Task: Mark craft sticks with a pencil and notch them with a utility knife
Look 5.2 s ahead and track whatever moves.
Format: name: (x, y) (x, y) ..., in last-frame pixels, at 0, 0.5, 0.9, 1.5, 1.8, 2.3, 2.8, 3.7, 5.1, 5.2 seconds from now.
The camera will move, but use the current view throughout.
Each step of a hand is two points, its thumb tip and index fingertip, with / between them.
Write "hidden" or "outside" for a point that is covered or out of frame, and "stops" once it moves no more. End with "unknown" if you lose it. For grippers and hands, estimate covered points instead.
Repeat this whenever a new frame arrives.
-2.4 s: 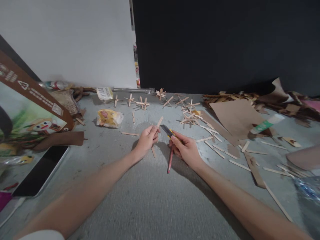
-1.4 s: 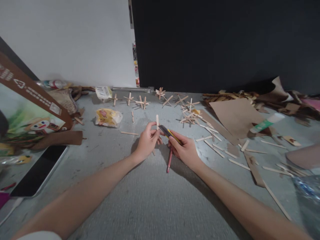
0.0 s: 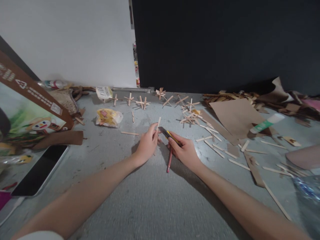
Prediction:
left hand: (159, 132)/(161, 126) (159, 130)/(161, 126) (158, 126)/(157, 133) (159, 125)/(157, 133) (160, 126)/(158, 133) (159, 125)/(158, 134) stops

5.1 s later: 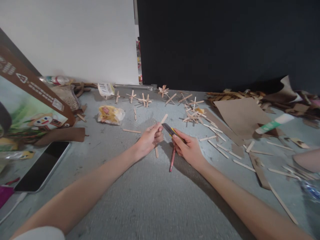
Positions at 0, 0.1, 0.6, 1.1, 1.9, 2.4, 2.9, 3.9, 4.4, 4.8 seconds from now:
yellow and black utility knife: (173, 133) (173, 133) (176, 130) (177, 131) (179, 133) (183, 130) (182, 131) (173, 135) stops
wooden craft stick: (161, 123) (161, 123) (162, 124) (163, 125) (163, 125) (167, 131) (166, 132) (159, 126) stops
left hand: (162, 120)/(159, 132) (162, 121)/(159, 132) (163, 123)/(161, 132) (165, 125)/(162, 133) (166, 125)/(162, 133) (170, 130)/(161, 137) (170, 129)/(161, 136) (167, 129)/(163, 125) (162, 130)/(165, 127) (163, 127)/(164, 126)
right hand: (173, 136)/(168, 130) (173, 136)/(168, 130) (175, 133)/(174, 136) (175, 133)/(175, 137) (175, 133)/(176, 138) (175, 134)/(176, 133) (174, 134)/(179, 141) (173, 138)/(168, 133) stops

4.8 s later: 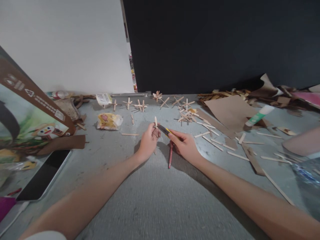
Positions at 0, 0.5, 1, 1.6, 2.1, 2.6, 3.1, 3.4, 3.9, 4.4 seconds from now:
yellow and black utility knife: (169, 133) (168, 133) (168, 133) (168, 133) (168, 133) (168, 135) (168, 136) (167, 138) (179, 128) (178, 129)
wooden craft stick: (157, 127) (156, 126) (156, 126) (156, 125) (156, 125) (156, 127) (155, 127) (155, 126) (162, 129) (165, 137)
left hand: (159, 128)/(160, 127) (155, 126)/(156, 134) (157, 122)/(154, 133) (158, 121)/(153, 133) (158, 121)/(153, 134) (157, 122)/(154, 134) (156, 122)/(154, 134) (155, 122)/(154, 134) (163, 128)/(157, 138) (169, 132)/(161, 143)
right hand: (168, 135)/(163, 133) (168, 135)/(162, 133) (168, 135)/(162, 134) (168, 134)/(163, 135) (168, 134)/(163, 135) (169, 132)/(166, 136) (168, 134)/(169, 138) (166, 135)/(169, 139) (169, 133)/(173, 132) (165, 137)/(172, 133)

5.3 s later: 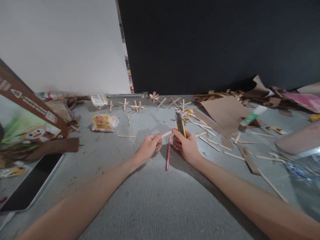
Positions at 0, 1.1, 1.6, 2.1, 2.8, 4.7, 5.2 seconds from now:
yellow and black utility knife: (181, 127) (178, 150) (171, 163) (171, 162) (164, 162) (166, 164) (174, 172)
wooden craft stick: (165, 135) (158, 171) (158, 169) stops
left hand: (164, 133)/(155, 144) (160, 173)/(161, 160) (160, 175)/(159, 162) (160, 175)/(160, 162) (162, 182)/(160, 165) (165, 181)/(158, 164) (165, 179)/(158, 165)
right hand: (173, 129)/(179, 137) (174, 155)/(173, 153) (171, 163)/(172, 164) (172, 165)/(171, 169) (167, 163)/(172, 163) (165, 170)/(173, 176) (161, 171)/(172, 179)

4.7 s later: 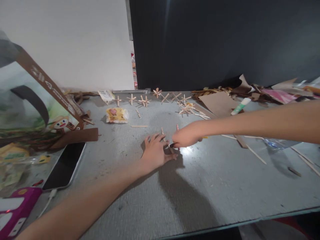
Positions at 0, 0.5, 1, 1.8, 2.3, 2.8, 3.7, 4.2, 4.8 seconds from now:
yellow and black utility knife: (179, 143) (188, 147) (185, 146) (188, 142) (173, 143) (171, 145) (174, 139) (172, 141) (181, 137)
wooden craft stick: (170, 148) (171, 148) (171, 148) (170, 147) (168, 145) (166, 148) (167, 143) (166, 143) (163, 136)
left hand: (178, 157)/(170, 147) (179, 155)/(170, 147) (178, 155)/(170, 147) (175, 156)/(169, 142) (172, 154)/(165, 140) (169, 153)/(158, 130) (171, 150)/(167, 133) (170, 149)/(173, 143) (170, 143)/(162, 125)
right hand: (179, 148)/(186, 151) (176, 149)/(187, 152) (178, 151)/(184, 152) (173, 145)/(182, 148) (169, 147)/(171, 148) (172, 147)/(172, 148) (169, 139)/(169, 141) (169, 140)/(167, 141) (173, 136)/(173, 140)

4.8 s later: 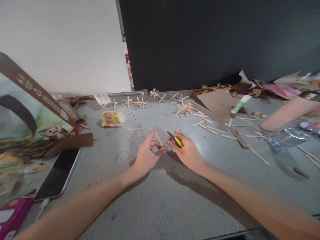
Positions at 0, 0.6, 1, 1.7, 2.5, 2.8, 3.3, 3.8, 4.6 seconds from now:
yellow and black utility knife: (177, 141) (173, 147) (175, 144) (174, 145) (170, 147) (170, 147) (170, 150) (170, 153) (169, 152)
wooden craft stick: (159, 139) (162, 146) (161, 143) (156, 136) (156, 138) (155, 139) (157, 137) stops
left hand: (166, 147)/(157, 128) (166, 151)/(165, 138) (164, 147)/(163, 133) (158, 141)/(159, 141) (160, 142)/(156, 141) (158, 144)/(156, 142) (156, 140)/(157, 143) (156, 139)/(156, 146) (157, 135)/(153, 146)
right hand: (168, 140)/(169, 144) (165, 145)/(169, 152) (165, 143)/(165, 145) (169, 143)/(168, 143) (168, 147)/(162, 148) (167, 147)/(162, 148) (167, 146)/(161, 144) (165, 145)/(165, 155) (164, 145)/(165, 155)

